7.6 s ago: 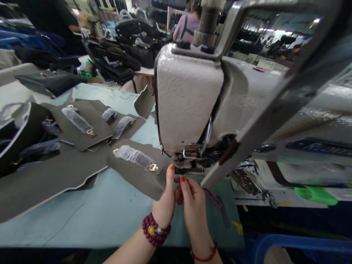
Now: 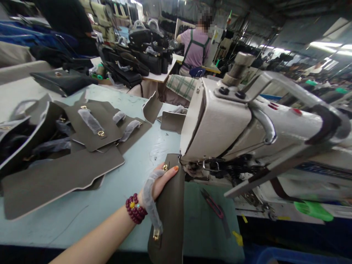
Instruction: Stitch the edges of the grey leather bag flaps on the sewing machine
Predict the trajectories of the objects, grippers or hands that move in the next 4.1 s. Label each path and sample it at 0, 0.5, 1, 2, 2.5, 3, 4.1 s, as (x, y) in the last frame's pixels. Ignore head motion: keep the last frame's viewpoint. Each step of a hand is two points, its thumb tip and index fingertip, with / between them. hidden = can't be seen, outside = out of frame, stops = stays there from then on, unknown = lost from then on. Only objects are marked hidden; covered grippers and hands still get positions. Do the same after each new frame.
grey leather flap with wrapped handle: (168, 209) (145, 218) (139, 234) outside hidden hidden hidden
grey leather flap with wrapped handle: (63, 178) (63, 178) (63, 178) (89, 180) (145, 244) (148, 246) (152, 191)
left hand: (178, 166)/(181, 166) (154, 178)/(155, 172) (157, 191)/(151, 172) (46, 212)/(65, 193) unknown

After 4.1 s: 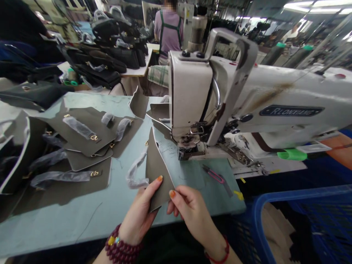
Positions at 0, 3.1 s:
grey leather flap with wrapped handle: (156, 172) (159, 138)
left hand: (163, 178)/(167, 186) (176, 149)/(170, 148)
right hand: (170, 190)/(172, 208) (178, 161)/(172, 171)

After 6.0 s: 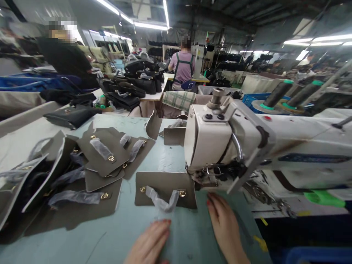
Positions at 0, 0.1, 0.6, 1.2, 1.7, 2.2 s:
grey leather flap with wrapped handle: (165, 191) (165, 193) (141, 203) (148, 194) (151, 191) (153, 190)
left hand: (162, 248)/(169, 228) (169, 228)/(168, 202) (180, 203)/(183, 183) (182, 193)/(181, 180) (183, 192)/(179, 181) (185, 190)/(180, 183)
right hand: (209, 202)/(206, 197) (202, 201)/(194, 198) (192, 200)/(185, 209) (194, 190)/(191, 206) (199, 196)/(188, 202) (192, 198)/(185, 205)

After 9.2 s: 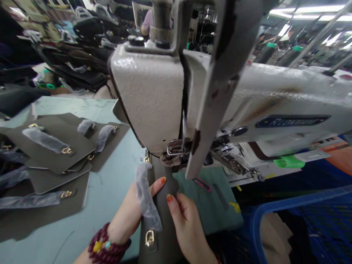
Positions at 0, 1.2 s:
grey leather flap with wrapped handle: (161, 205) (155, 187)
left hand: (164, 179)/(163, 173) (161, 164)/(163, 166)
right hand: (170, 195)/(168, 212) (173, 169)/(174, 183)

